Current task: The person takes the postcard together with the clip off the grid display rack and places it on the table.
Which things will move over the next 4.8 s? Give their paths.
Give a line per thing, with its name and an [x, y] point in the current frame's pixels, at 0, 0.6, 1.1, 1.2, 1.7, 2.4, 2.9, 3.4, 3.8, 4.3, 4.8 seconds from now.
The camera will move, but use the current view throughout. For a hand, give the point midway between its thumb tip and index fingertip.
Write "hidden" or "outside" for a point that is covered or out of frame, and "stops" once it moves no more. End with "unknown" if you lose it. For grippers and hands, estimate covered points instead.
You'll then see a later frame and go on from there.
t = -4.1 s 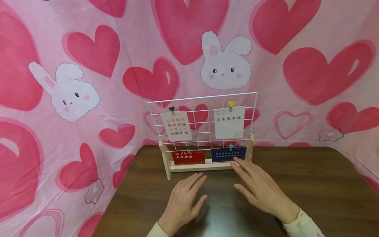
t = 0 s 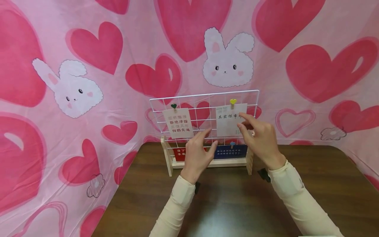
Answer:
white postcard with black text: [231, 120] [231, 120] [231, 120] [231, 120] [231, 120] [230, 121] [229, 122] [227, 130] [224, 136] [217, 143] [210, 151]
yellow heart clip: [233, 103] [233, 103] [233, 103] [233, 103] [233, 102] [232, 102] [235, 98] [236, 108] [238, 117] [238, 125] [233, 135]
left hand: [216, 135] [219, 130] [220, 127] [220, 127] [220, 121] [219, 119] [217, 123] [214, 129] [211, 135] [203, 142] [197, 150]
right hand: [240, 121] [237, 107] [234, 97] [234, 97] [233, 98] [233, 99] [237, 95] [238, 106] [240, 115] [239, 125] [234, 134]

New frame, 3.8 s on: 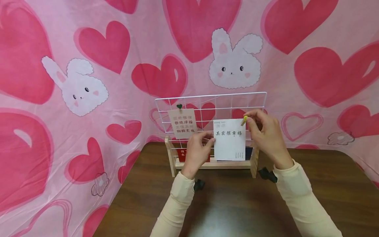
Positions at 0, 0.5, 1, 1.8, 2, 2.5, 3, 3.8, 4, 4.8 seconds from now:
white postcard with black text: [229, 140] [221, 146] [214, 154] [201, 167] [197, 170] [192, 177] [186, 184] [180, 191] stops
yellow heart clip: [245, 120] [244, 129] [238, 138] [225, 154] [223, 157] [218, 164] [211, 172] [205, 177] [205, 177] [199, 178]
left hand: [216, 138] [207, 144] [200, 152] [188, 165] [184, 169] [179, 176] [173, 183] [167, 190] [166, 191] [166, 194]
right hand: [246, 118] [245, 128] [240, 137] [226, 153] [223, 156] [217, 164] [211, 172] [206, 176] [205, 177] [200, 178]

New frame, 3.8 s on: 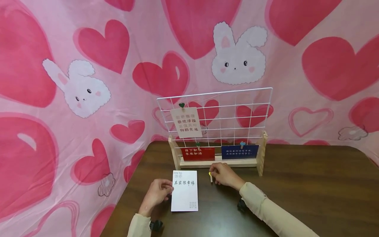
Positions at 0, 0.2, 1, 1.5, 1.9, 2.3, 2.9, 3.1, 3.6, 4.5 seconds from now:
yellow heart clip: [210, 176] [209, 176] [204, 177] [202, 179] stops
left hand: [172, 190] [171, 190] [171, 193] [170, 194] [170, 195] [168, 193] [170, 165] [172, 152] [175, 136] [175, 129]
right hand: [211, 175] [209, 176] [205, 177] [202, 178] [200, 177] [200, 175] [192, 154] [188, 147] [187, 138] [185, 115]

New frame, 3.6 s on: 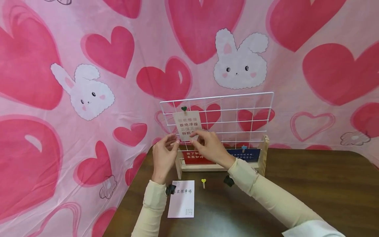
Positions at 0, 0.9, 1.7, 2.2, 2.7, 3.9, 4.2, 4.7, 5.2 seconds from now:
cream postcard with red text: [188, 125] [188, 125] [188, 125] [188, 126] [187, 127] [186, 128] [185, 129] [189, 134] [198, 143]
dark green heart clip: [184, 109] [184, 109] [184, 109] [184, 108] [183, 109] [185, 106] [190, 105] [202, 111] [214, 122]
left hand: [177, 138] [178, 132] [178, 130] [178, 129] [176, 129] [174, 130] [174, 132] [177, 137] [186, 146]
right hand: [189, 141] [187, 118] [183, 107] [183, 106] [183, 107] [185, 105] [191, 104] [202, 109] [215, 121]

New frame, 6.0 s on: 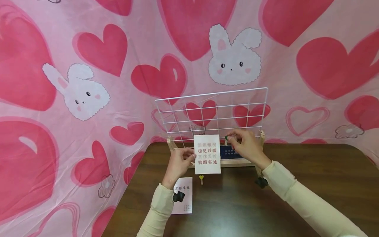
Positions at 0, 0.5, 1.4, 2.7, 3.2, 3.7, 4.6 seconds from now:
cream postcard with red text: [207, 154] [213, 166] [216, 181] [218, 189] stops
dark green heart clip: [226, 140] [229, 150] [232, 168] [230, 173] [230, 173] stops
left hand: [196, 156] [202, 166] [206, 179] [207, 187] [208, 189] [209, 192] [190, 169]
right hand: [228, 138] [231, 148] [233, 167] [231, 172] [230, 172] [230, 172] [226, 166]

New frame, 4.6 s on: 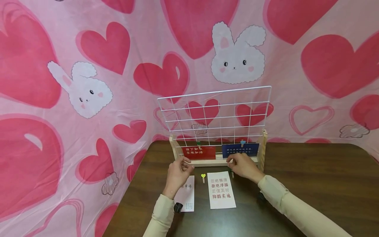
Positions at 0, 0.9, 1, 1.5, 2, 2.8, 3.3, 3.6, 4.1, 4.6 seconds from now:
left hand: [192, 167] [184, 156] [183, 155] [184, 154] [185, 152] [183, 152] [182, 153] stops
right hand: [228, 165] [210, 152] [208, 149] [201, 144] [198, 143] [198, 143] [198, 143] [198, 142] [199, 143] [205, 141]

